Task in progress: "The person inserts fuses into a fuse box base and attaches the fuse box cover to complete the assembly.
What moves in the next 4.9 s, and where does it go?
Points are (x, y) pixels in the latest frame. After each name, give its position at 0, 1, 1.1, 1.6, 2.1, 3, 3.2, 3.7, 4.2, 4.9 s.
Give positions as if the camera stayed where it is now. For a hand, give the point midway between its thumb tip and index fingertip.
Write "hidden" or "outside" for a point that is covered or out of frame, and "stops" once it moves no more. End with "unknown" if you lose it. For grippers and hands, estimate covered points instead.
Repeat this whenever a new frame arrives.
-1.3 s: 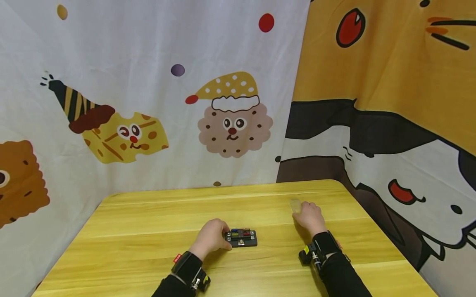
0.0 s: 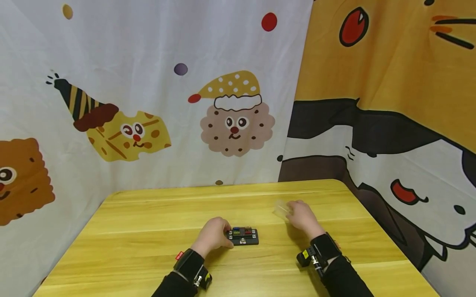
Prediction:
clear plastic fuse box cover: (283, 211) (263, 213) (259, 214) (248, 221) (243, 227) stops
left hand: (234, 241) (234, 240) (234, 241) (234, 241) (234, 242) (234, 242) (234, 242) (234, 240) (238, 232) (238, 233)
right hand: (290, 211) (269, 213) (265, 214) (253, 222) (248, 228) (248, 231) stops

